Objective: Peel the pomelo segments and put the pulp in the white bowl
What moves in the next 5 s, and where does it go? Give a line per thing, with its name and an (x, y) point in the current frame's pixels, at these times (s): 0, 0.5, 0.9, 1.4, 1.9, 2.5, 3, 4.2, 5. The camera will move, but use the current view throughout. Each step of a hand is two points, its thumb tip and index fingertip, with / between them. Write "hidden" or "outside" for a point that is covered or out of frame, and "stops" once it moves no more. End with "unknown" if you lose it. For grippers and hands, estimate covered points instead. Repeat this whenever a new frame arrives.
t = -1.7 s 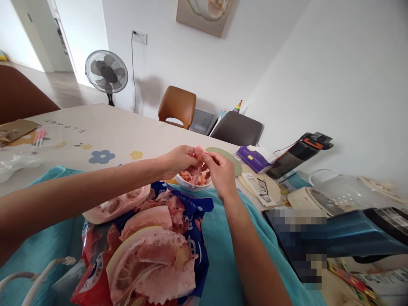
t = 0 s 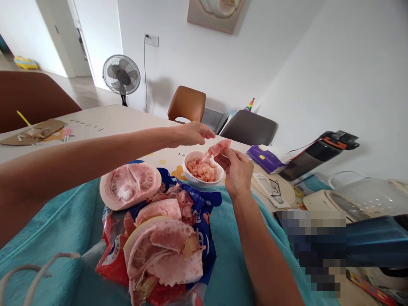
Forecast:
pink pomelo segment with membrane: (216, 150) (211, 152) (207, 158) (206, 166) (205, 164) (207, 157) (201, 154) stops
left hand: (204, 145)/(215, 139) (223, 149)/(219, 152) (223, 152)/(212, 155) (207, 161)/(214, 157) (209, 159)/(212, 155) (208, 150)/(203, 149) (206, 148)/(200, 146) (204, 150)/(199, 146) (200, 148)/(203, 147)
right hand: (225, 146)/(225, 148) (219, 148)/(219, 151) (219, 148)/(217, 154) (213, 152)/(213, 161) (214, 151)/(215, 160) (216, 148)/(212, 156) (200, 156)/(204, 153) (210, 150)/(214, 151) (218, 149)/(218, 147)

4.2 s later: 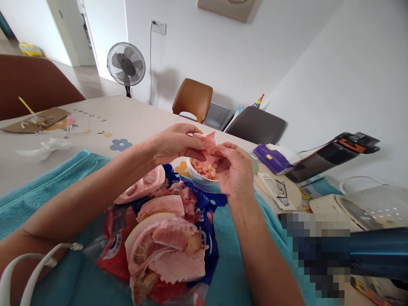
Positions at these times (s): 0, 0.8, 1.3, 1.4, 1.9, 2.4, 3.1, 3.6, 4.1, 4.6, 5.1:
pink pomelo segment with membrane: (208, 148) (206, 150) (205, 163) (205, 164) (204, 165) (201, 162) (204, 166) (209, 159) (204, 156) (202, 159) (201, 158)
left hand: (213, 147)/(208, 142) (208, 144)/(211, 143) (218, 152)/(218, 153) (220, 152)/(219, 154) (215, 154)/(212, 157) (214, 146)/(212, 145) (220, 146)/(218, 152) (233, 150)/(223, 147) (220, 148)/(220, 148) (217, 147)/(216, 146) (216, 148)/(219, 145)
right hand: (219, 146)/(223, 148) (227, 146)/(227, 143) (222, 148)/(225, 141) (221, 148)/(224, 142) (216, 152)/(214, 145) (218, 149)/(222, 141) (219, 151)/(225, 143) (224, 148)/(229, 142) (226, 145)/(230, 143) (231, 147)/(235, 143) (229, 145)/(234, 143)

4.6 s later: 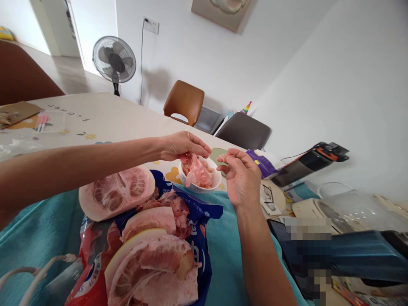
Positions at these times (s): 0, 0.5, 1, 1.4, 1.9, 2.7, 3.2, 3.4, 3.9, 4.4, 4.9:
pink pomelo segment with membrane: (195, 168) (194, 165) (200, 169) (199, 171) (201, 171) (195, 169) (202, 174) (201, 175) (198, 171) stops
left hand: (211, 156)/(210, 154) (209, 156)/(213, 153) (225, 157)/(219, 159) (223, 161)/(214, 161) (213, 154)/(211, 155) (210, 157)/(210, 158) (218, 162)/(218, 161) (217, 161)/(213, 159) (210, 156)/(205, 155) (211, 158)/(205, 155) (211, 156)/(207, 159)
right hand: (225, 156)/(229, 152) (223, 154)/(227, 151) (216, 159)/(220, 156) (214, 160)/(216, 160) (222, 155)/(223, 155) (222, 156)/(225, 156) (215, 157)/(220, 161) (221, 152)/(218, 160) (212, 160)/(215, 159) (215, 158)/(216, 161) (217, 160)/(216, 158)

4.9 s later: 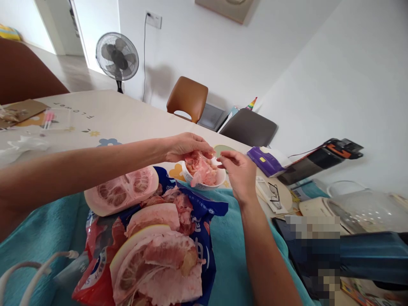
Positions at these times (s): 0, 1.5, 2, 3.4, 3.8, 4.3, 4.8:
pink pomelo segment with membrane: (201, 167) (201, 172) (200, 172) (202, 151) (197, 166) (207, 177) (207, 176)
left hand: (216, 152)/(211, 155) (219, 158)/(219, 157) (219, 160)/(220, 156) (200, 145)/(199, 142) (203, 160)/(202, 161) (209, 172)/(210, 172) (212, 166)/(212, 172)
right hand: (221, 157)/(220, 155) (222, 158)/(222, 160) (228, 154)/(229, 156) (201, 222)/(187, 215) (211, 235)/(197, 228) (222, 174)/(216, 169) (212, 181)/(216, 170)

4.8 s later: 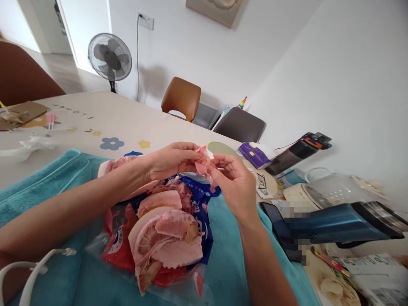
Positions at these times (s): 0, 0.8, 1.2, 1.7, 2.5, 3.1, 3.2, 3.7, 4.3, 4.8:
pink pomelo segment with membrane: (205, 162) (197, 151) (196, 151) (196, 151) (194, 152) (196, 152) (195, 152) (194, 148) (197, 151) (198, 160)
left hand: (208, 154)/(208, 159) (203, 143)/(202, 146) (202, 145)/(202, 148) (195, 145)/(196, 143) (196, 147)/(196, 145) (199, 145)/(201, 151) (198, 144)/(200, 149) (194, 139)/(193, 142) (196, 146)/(197, 144) (205, 146)/(201, 145)
right hand: (209, 166)/(211, 158) (204, 151)/(200, 148) (203, 150)/(202, 151) (212, 147)/(214, 147) (208, 148)/(205, 150) (205, 154)/(201, 155) (204, 155)/(201, 158) (206, 154)/(206, 160) (210, 153)/(207, 156) (206, 152)/(203, 145)

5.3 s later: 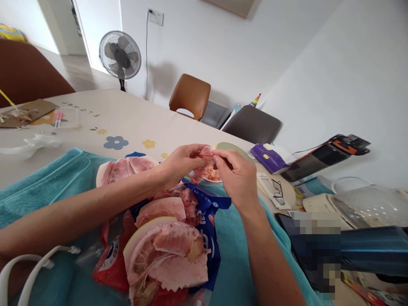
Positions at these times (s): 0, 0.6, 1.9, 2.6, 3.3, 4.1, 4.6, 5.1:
pink pomelo segment with membrane: (201, 162) (202, 167) (193, 169) (197, 169) (195, 169) (198, 164) (200, 166) (204, 166)
left hand: (214, 163)/(213, 164) (213, 165)/(212, 169) (214, 157)/(208, 157) (225, 158)/(216, 161) (211, 159)/(211, 157) (213, 155)/(214, 145) (215, 155)/(215, 159) (214, 149)/(213, 155)
right hand: (217, 155)/(208, 153) (215, 160)/(210, 165) (211, 155)/(215, 162) (224, 152)/(229, 159) (219, 153)/(225, 157) (218, 150)/(217, 155) (217, 156)/(219, 151) (218, 156)/(217, 154)

